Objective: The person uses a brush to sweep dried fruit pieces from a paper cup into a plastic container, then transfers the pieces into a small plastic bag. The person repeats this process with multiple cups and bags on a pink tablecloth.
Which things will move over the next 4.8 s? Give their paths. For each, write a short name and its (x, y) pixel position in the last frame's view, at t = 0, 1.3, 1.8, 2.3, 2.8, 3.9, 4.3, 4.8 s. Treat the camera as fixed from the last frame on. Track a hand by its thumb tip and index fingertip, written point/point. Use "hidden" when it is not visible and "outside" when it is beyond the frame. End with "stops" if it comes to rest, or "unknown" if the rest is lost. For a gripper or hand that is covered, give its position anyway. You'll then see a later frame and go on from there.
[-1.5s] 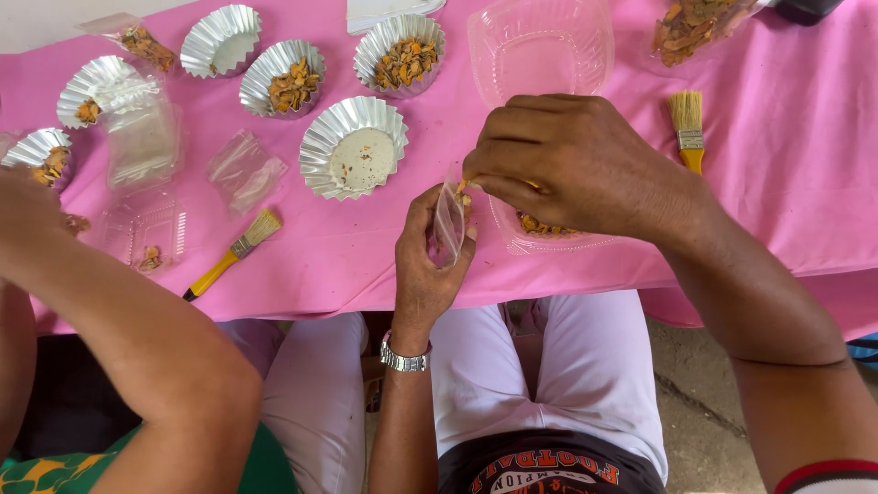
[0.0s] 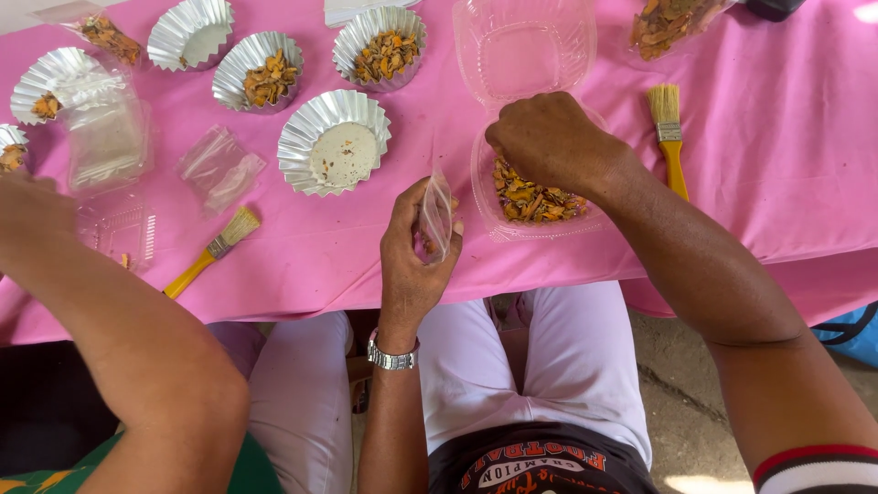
orange dried fruit piece: hidden hidden (514, 140) (430, 183) (425, 202) hidden hidden hidden
right hand: (512, 150)/(511, 146) (518, 124)/(471, 119) (524, 134)/(511, 133) (438, 169)/(427, 165) (432, 185)/(427, 184) (497, 159)/(508, 160) (477, 148)/(466, 146) (431, 178)/(415, 183)

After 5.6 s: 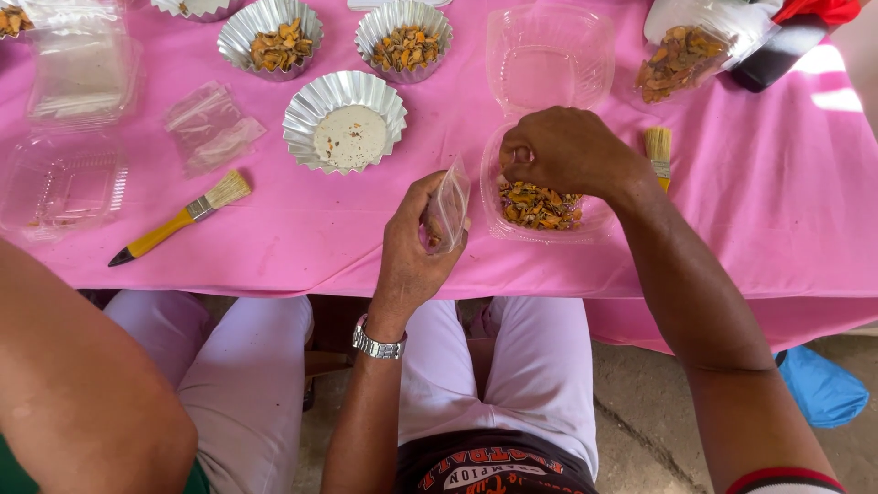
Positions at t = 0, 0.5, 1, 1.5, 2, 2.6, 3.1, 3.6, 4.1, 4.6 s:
orange dried fruit piece: hidden (506, 147) (457, 180) (459, 184) hidden hidden hidden hidden hidden hidden
orange dried fruit piece: hidden hidden hidden hidden hidden hidden hidden (493, 138) (462, 160) hidden
right hand: (511, 174)/(509, 170) (512, 139)/(508, 129) (470, 170)/(458, 176) (476, 174)/(462, 185) (466, 154)/(455, 165) (529, 146)/(548, 162) (527, 157)/(539, 169) (493, 137)/(477, 102) (453, 157)/(459, 160) (503, 127)/(514, 137)

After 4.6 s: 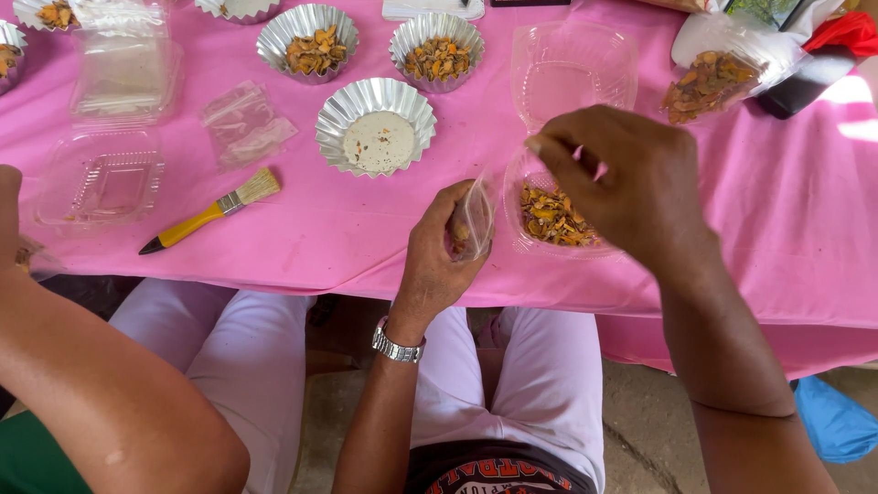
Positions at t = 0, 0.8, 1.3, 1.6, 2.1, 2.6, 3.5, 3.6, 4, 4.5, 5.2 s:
right hand: (539, 139)/(548, 149) (541, 160)/(540, 167) (508, 184)/(507, 175) (515, 192)/(502, 173) (535, 190)/(546, 197) (547, 175)/(548, 171) (507, 179)/(498, 176) (510, 180)/(498, 176) (554, 157)/(548, 154) (541, 199)/(539, 194) (516, 179)/(514, 176)

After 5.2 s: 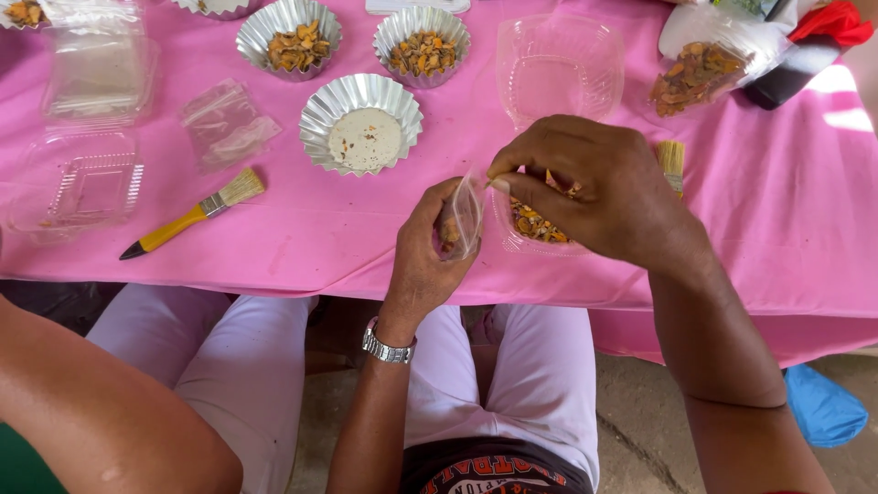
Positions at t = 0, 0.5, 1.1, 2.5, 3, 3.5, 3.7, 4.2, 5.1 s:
orange dried fruit piece: hidden hidden hidden hidden hidden (511, 171) (491, 184) hidden hidden
right hand: (498, 178)/(496, 175) (538, 159)/(533, 158) (527, 194)/(548, 203) (534, 162)/(536, 164) (525, 198)/(532, 192) (528, 165)/(535, 164) (506, 180)/(517, 177) (521, 154)/(537, 158) (548, 143)/(552, 155)

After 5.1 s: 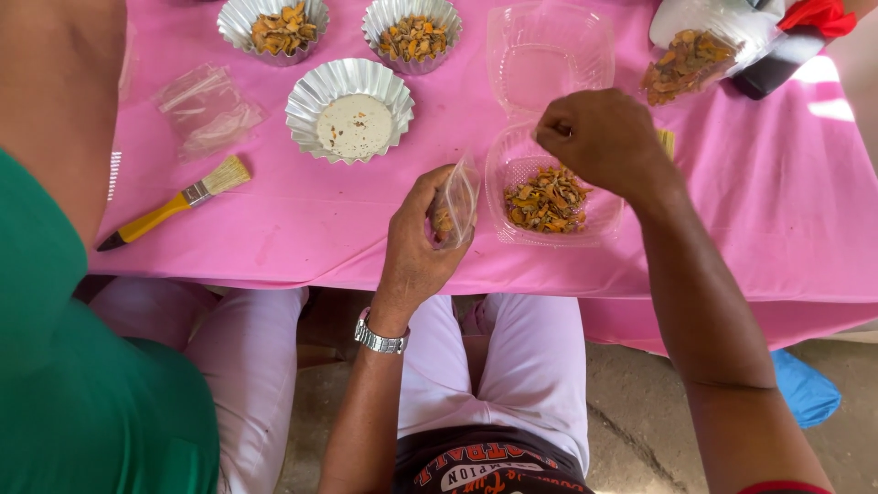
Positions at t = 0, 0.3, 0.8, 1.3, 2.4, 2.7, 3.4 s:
left hand: (474, 226)/(456, 169) (475, 225)/(459, 169) (471, 226)/(456, 169) (472, 223)/(459, 169) (478, 226)/(463, 173) (478, 227)/(462, 171) (480, 216)/(458, 210)
right hand: (541, 129)/(544, 142) (486, 142)/(497, 148) (485, 141)/(514, 151) (533, 197)/(537, 193) (472, 167)/(481, 165) (466, 171)/(472, 162) (585, 344)/(556, 319)

